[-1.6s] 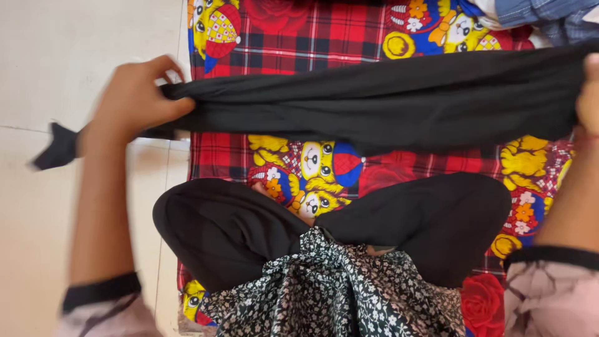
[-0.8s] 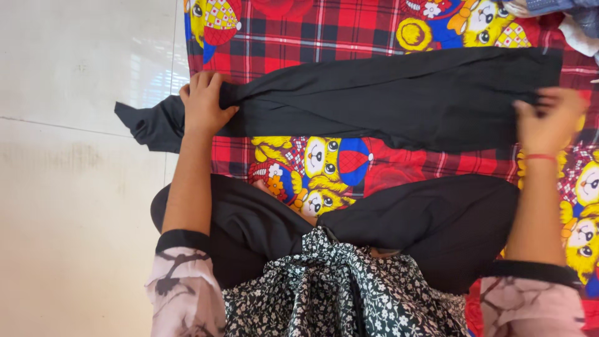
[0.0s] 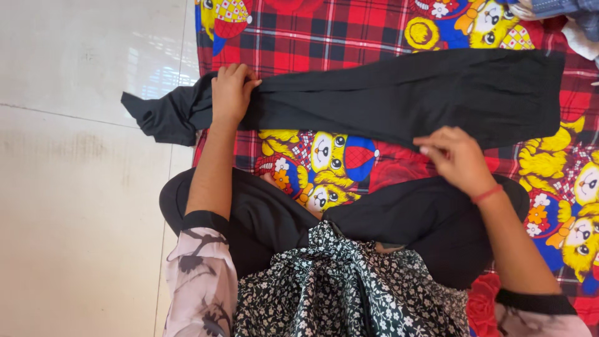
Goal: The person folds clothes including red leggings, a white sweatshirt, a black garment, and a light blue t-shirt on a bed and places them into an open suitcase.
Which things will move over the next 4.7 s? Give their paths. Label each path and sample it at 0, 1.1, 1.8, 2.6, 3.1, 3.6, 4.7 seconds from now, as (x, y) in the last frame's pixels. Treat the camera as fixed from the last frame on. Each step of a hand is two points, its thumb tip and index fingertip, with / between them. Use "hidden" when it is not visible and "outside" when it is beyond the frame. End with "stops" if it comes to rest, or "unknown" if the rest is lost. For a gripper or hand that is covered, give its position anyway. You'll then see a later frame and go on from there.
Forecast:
black leggings: (374, 101) (372, 99) (360, 99) (340, 85) (332, 84) (332, 88) (345, 92)
left hand: (260, 82)/(252, 78) (198, 132)/(190, 119) (162, 95)/(153, 95) (145, 86)/(127, 80) (164, 140)/(164, 137) (108, 78)/(102, 76) (122, 93)/(112, 98)
right hand: (421, 149)/(415, 140) (422, 73)/(422, 73) (357, 61)/(362, 55) (365, 48)/(371, 46) (379, 63)/(382, 61) (376, 50)/(380, 48) (425, 62)/(429, 57)

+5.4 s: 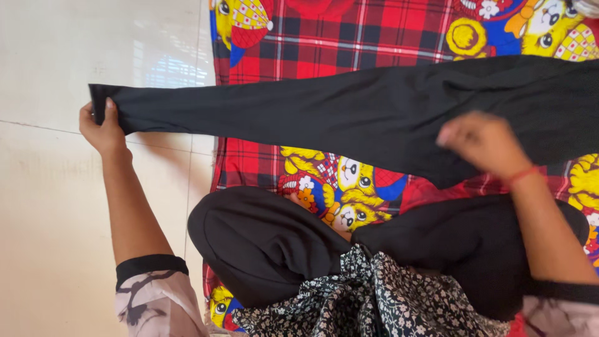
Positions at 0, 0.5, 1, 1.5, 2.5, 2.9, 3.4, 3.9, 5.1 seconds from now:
black leggings: (384, 117) (384, 114) (417, 111) (449, 106) (479, 107) (443, 100) (407, 102) stops
left hand: (110, 100)/(104, 103) (93, 103)/(82, 100) (340, 86)/(328, 47) (363, 147)/(343, 109) (364, 117)/(345, 107) (310, 103)/(309, 55) (364, 126)/(349, 78) (398, 202)/(408, 165) (387, 169)/(391, 165)
right hand: (444, 142)/(449, 134) (489, 66)/(493, 61) (506, 60)/(441, 73) (472, 85)/(472, 84) (588, 97)/outside (562, 101)/(561, 90) (443, 108)/(479, 71) (535, 59)/(543, 59) (510, 141)/(517, 139)

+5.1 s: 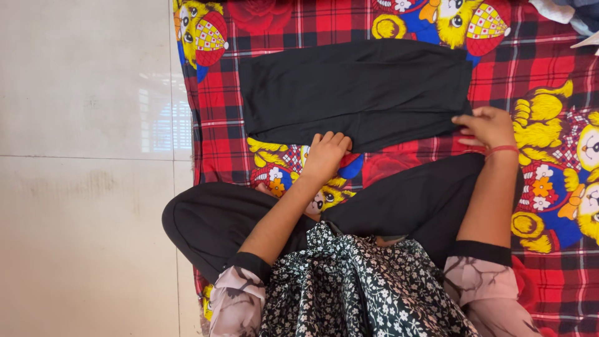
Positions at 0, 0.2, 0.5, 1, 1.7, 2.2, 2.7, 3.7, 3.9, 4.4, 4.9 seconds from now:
black leggings: (356, 94) (358, 97) (361, 95) (352, 94) (395, 84) (401, 97) (413, 96) outside outside outside outside
left hand: (345, 152)/(347, 147) (352, 155)/(345, 148) (263, 106)/(238, 100) (251, 110)/(236, 95) (434, 129)/(429, 87) (349, 160)/(346, 129) (347, 167)/(358, 155) (344, 127)/(346, 116) (346, 127)/(348, 115) (349, 125)/(351, 112) (345, 133)/(352, 115)
right hand: (457, 117)/(464, 116) (458, 126)/(478, 111) (461, 92)/(482, 79) (442, 98)/(448, 72) (438, 79)/(435, 72) (454, 82)/(474, 69) (465, 76)/(459, 86) outside outside outside outside

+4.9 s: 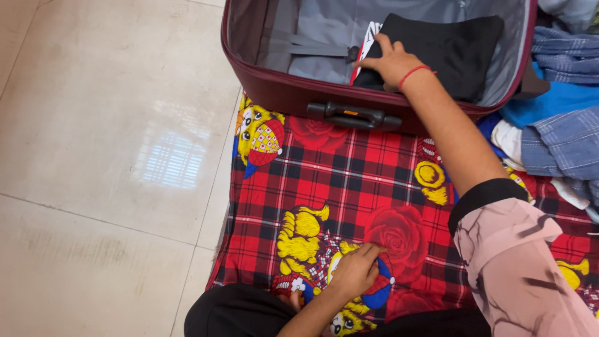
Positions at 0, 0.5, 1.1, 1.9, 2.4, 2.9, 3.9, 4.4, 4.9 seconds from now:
black leggings: (435, 56) (427, 56) (404, 67) (407, 65) (407, 65) (407, 65) hidden hidden hidden
light blue t-shirt: hidden hidden hidden hidden outside (513, 250) (356, 257) (435, 282) (473, 283)
left hand: (376, 266)/(385, 250) (375, 269)/(384, 254) (370, 269)/(380, 255) (361, 266)/(373, 254) (355, 268)/(365, 260) (348, 258)/(347, 242) (318, 291)/(318, 269) outside/(348, 315) (330, 324)/(335, 285)
right hand: (394, 86)/(361, 71) (380, 100)/(354, 79) (400, 87)/(431, 38) outside outside (354, 312)/(350, 293) (436, 256)/(445, 240) (583, 270)/(564, 254) unknown

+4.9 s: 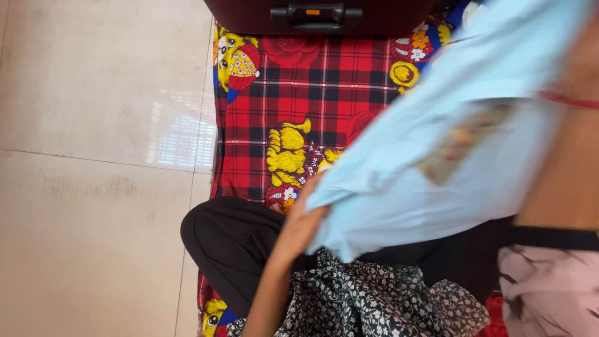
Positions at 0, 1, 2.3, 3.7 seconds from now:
light blue t-shirt: (459, 140) (375, 143) (373, 139) (365, 131)
left hand: (327, 207)/(328, 174) (290, 106)/(263, 98) (253, 129)/(239, 96) (210, 170)/(207, 143)

